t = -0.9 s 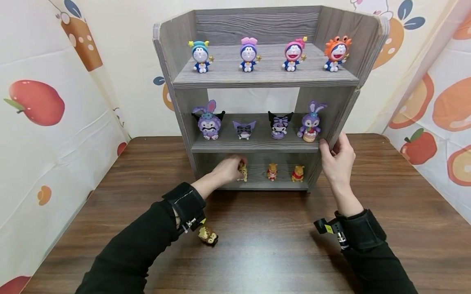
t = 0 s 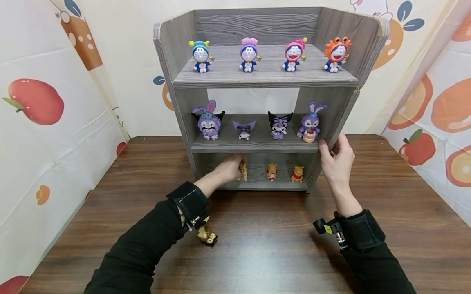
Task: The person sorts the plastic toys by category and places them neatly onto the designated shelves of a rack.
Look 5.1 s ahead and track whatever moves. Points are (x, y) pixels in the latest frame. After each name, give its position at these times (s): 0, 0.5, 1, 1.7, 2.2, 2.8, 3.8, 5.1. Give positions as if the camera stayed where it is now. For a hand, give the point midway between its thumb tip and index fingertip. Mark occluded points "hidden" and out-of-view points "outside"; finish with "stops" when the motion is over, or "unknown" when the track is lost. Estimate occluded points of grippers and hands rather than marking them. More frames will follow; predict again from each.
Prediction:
brown and yellow owl figurine: (207, 237) (207, 237) (207, 237) (210, 237) (210, 238) (221, 222) (220, 213) (221, 216)
left hand: (245, 170) (243, 171) (236, 210) (209, 243) (202, 243) (224, 229) (228, 219) (222, 220)

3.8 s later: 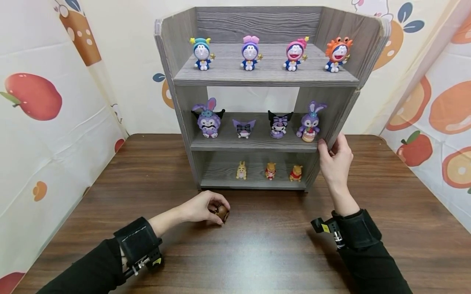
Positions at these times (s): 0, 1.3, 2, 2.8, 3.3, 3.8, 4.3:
brown and yellow owl figurine: (219, 212) (220, 214) (221, 206) (219, 183) (218, 172) (217, 172) hidden
left hand: (226, 218) (221, 219) (226, 209) (222, 182) (218, 171) stops

